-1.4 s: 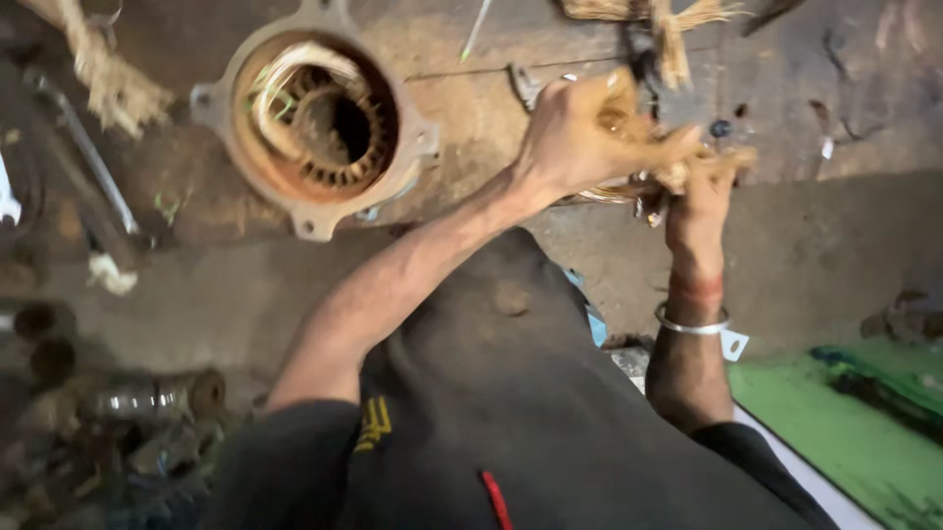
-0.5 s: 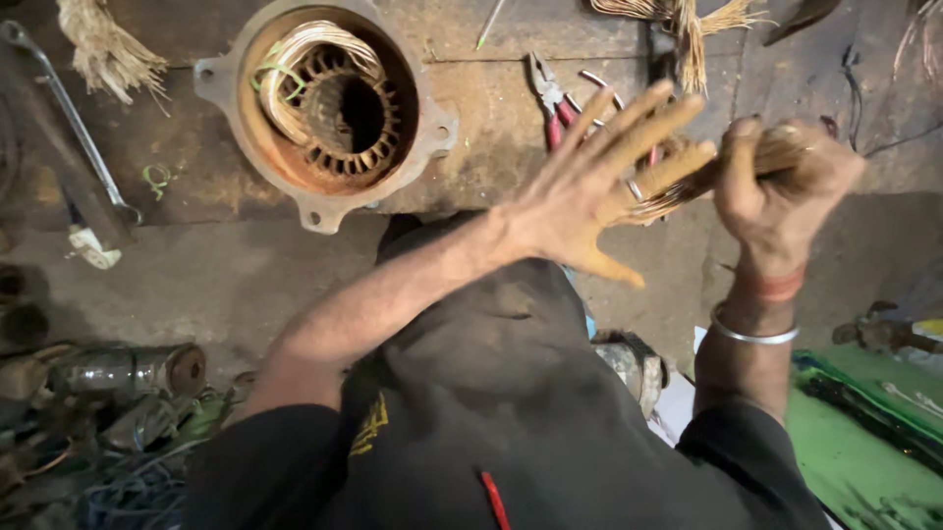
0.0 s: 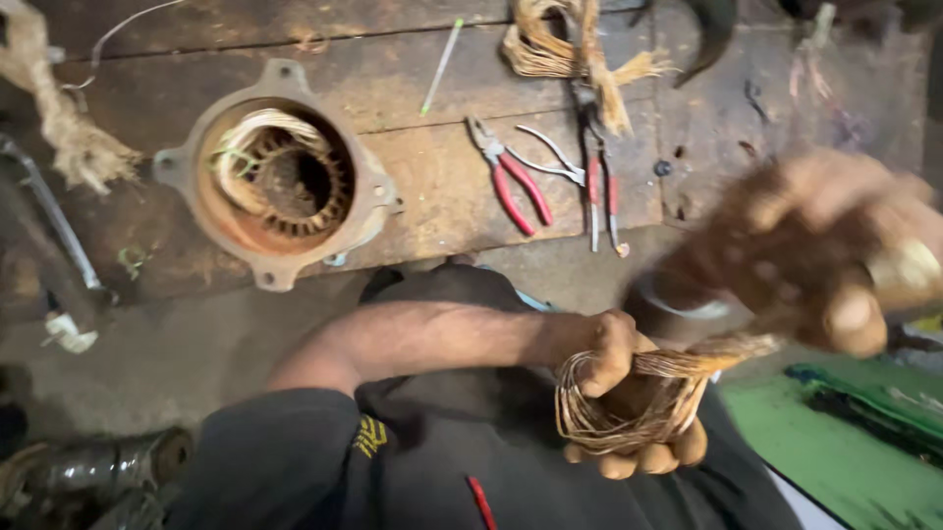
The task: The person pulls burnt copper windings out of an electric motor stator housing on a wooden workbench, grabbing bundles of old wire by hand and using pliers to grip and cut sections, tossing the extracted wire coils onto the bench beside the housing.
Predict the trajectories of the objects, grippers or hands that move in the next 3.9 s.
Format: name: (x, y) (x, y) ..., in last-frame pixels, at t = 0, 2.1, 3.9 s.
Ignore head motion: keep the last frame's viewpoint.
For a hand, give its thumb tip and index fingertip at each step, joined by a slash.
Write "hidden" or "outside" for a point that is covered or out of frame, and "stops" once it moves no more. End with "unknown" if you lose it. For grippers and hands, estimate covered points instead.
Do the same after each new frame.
twisted copper wire coil: (637, 397) (130, 144) (130, 144)
left hand: (583, 378)/(665, 441) (27, 164)/outside unknown
right hand: (813, 267)/(799, 275) outside (421, 101)/(393, 99)

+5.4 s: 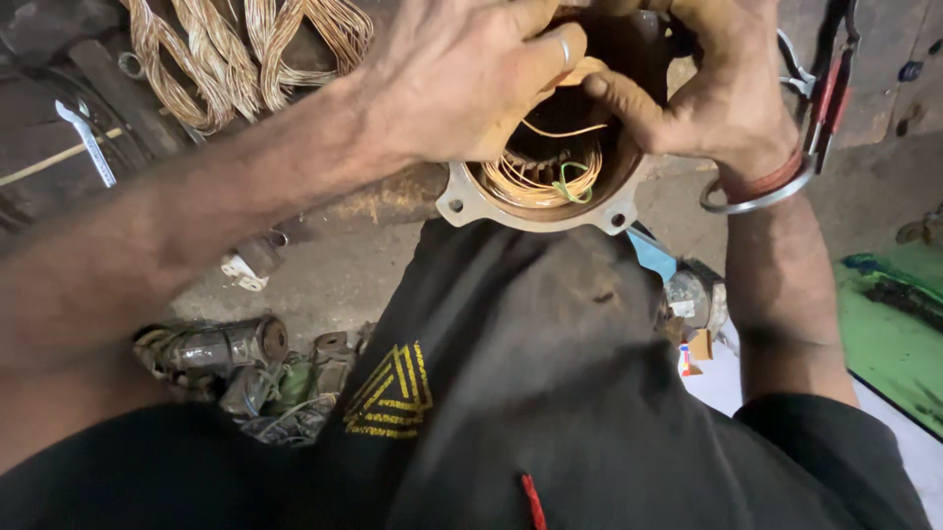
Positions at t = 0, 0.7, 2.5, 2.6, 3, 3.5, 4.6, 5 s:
metal motor stator housing: (548, 125) (553, 125) (537, 111) (527, 107) (532, 103) (535, 103) (548, 113) (540, 116)
red-handled combination pliers: hidden (714, 69) (714, 69) (714, 69) (707, 71) (664, 258) (659, 202) (663, 214)
copper winding bundle: (575, 74) (563, 89) (551, 81) (550, 68) (549, 66) (561, 79) (572, 118) (573, 154)
left hand: (561, 86)/(543, 55) (500, 170)/(562, 39) (559, 129)/(579, 25) (582, 98)/(572, 14) (585, 96)/(543, 37) (567, 101)/(543, 82) (587, 131)/(563, 117) (591, 187)/(539, 155)
right hand: (604, 90)/(635, 19) (747, 88)/(752, 75) (718, 149)/(722, 143) (717, 122)/(742, 99) (688, 121)/(716, 90) (713, 346)/(642, 257) (719, 290)/(662, 273) (703, 280)/(688, 275)

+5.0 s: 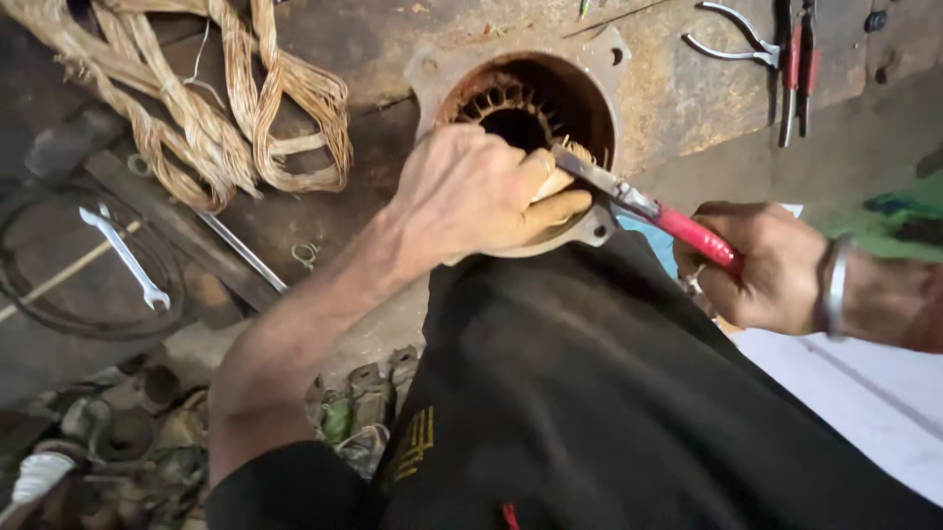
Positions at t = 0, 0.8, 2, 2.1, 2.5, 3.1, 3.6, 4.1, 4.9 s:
metal motor stator housing: (520, 144) (512, 139) (511, 139) (520, 149) (531, 156) (529, 145) (536, 149) (546, 159) (510, 137)
red-handled combination pliers: (656, 213) (636, 225) (655, 175) (657, 185) (664, 219) (653, 208) (702, 180) (686, 226) (612, 215)
copper winding bundle: (557, 174) (546, 174) (558, 184) (567, 183) (577, 191) (581, 190) (597, 188) (616, 209) (546, 152)
left hand: (578, 205)/(524, 182) (575, 217)/(504, 179) (568, 205)/(532, 192) (586, 199)/(549, 197) (604, 207)/(564, 204) (619, 197)/(561, 208) (615, 196)/(576, 209) (619, 207)/(580, 197) (568, 140)/(535, 153)
right hand: (707, 269)/(691, 267) (701, 296)/(629, 249) (726, 225)/(745, 215) (734, 234)/(737, 216) (686, 273)/(664, 238) (663, 277)/(658, 254) (724, 194)/(721, 166) (680, 241)/(668, 216) (730, 288)/(609, 270)

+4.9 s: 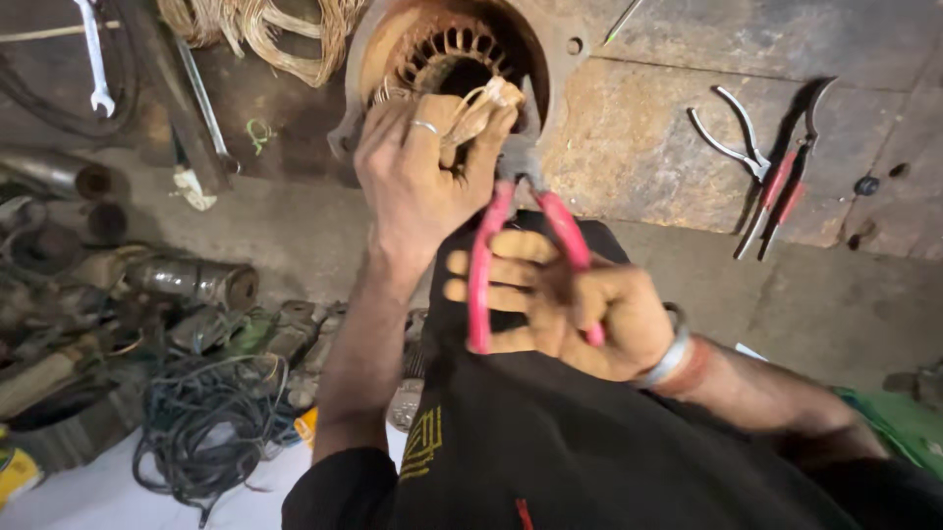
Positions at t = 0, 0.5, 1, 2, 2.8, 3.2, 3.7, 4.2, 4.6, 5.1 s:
metal motor stator housing: (449, 81) (455, 79) (405, 40) (475, 95) (458, 92) (453, 105) (495, 105) (500, 103) (499, 99) (501, 107)
red-handled combination pliers: (523, 213) (517, 219) (601, 260) (617, 213) stops
long cable cutter with red grips: (784, 174) (784, 174) (784, 174) (784, 174) (784, 174) (784, 174) (784, 174) (790, 165) (823, 174) (633, 209)
copper winding bundle: (479, 115) (476, 118) (356, 62) hidden (376, 110) (461, 111) (523, 128) (479, 59) (486, 93) (497, 95)
left hand: (505, 115)/(467, 109) (492, 124)/(464, 92) (357, 155)/(425, 117) (442, 219)/(434, 164) (446, 174)/(431, 131) (437, 141)/(402, 129) (535, 162)/(482, 159) (464, 104)/(459, 4) (485, 109)/(464, 79) (509, 111)/(494, 84)
right hand: (585, 324)/(488, 256) (563, 312)/(483, 259) (690, 370)/(541, 310) (462, 169)/(481, 144) (451, 68)/(481, 131) (508, 148)/(553, 79) (575, 114)/(591, 29) (722, 211)/(768, 202) (770, 213)/(766, 190) (663, 275)/(666, 228)

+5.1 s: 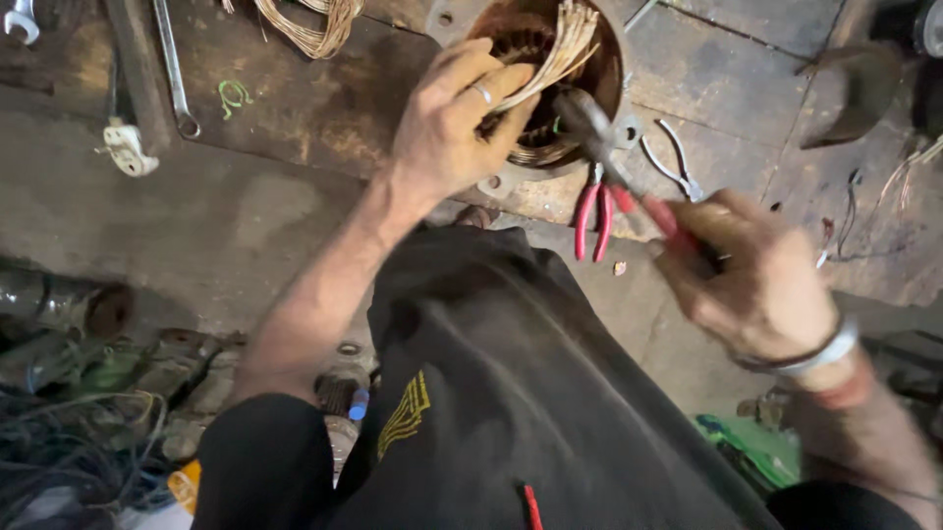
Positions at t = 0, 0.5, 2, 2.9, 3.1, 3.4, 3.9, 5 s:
long cable cutter with red grips: (634, 191) (615, 186) (606, 204) (589, 228) (589, 237) (587, 256) (588, 214) hidden
copper winding bundle: (557, 62) (565, 56) (581, 86) (562, 98) stops
left hand: (529, 99)/(526, 69) (530, 116)/(543, 81) (527, 156)/(528, 135) (642, 278)/(627, 255) (644, 325)/(618, 236) (634, 328)/(613, 266) (565, 267)/(570, 257) unknown
right hand: (657, 249)/(658, 210) (669, 256)/(665, 213) (650, 301)/(652, 189) (611, 360)/(611, 294) (587, 355)/(593, 273) (591, 341)/(585, 274) (638, 359)/(615, 228) unknown

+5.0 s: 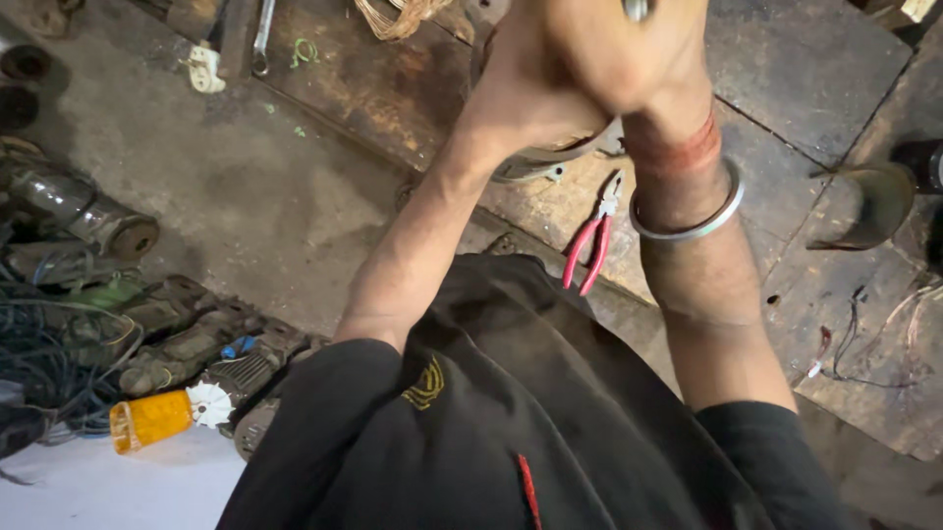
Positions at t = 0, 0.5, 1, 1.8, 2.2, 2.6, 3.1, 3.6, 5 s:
metal motor stator housing: hidden hidden (543, 96) (553, 77) (550, 85) (553, 84) (552, 90) (554, 97) (549, 71)
long cable cutter with red grips: hidden hidden hidden (526, 196) (526, 190) (537, 190) (545, 233) (553, 229) (641, 230)
copper winding bundle: (558, 76) (558, 76) (558, 76) (558, 76) (575, 82) (574, 80) (571, 79) (575, 82) (573, 55)

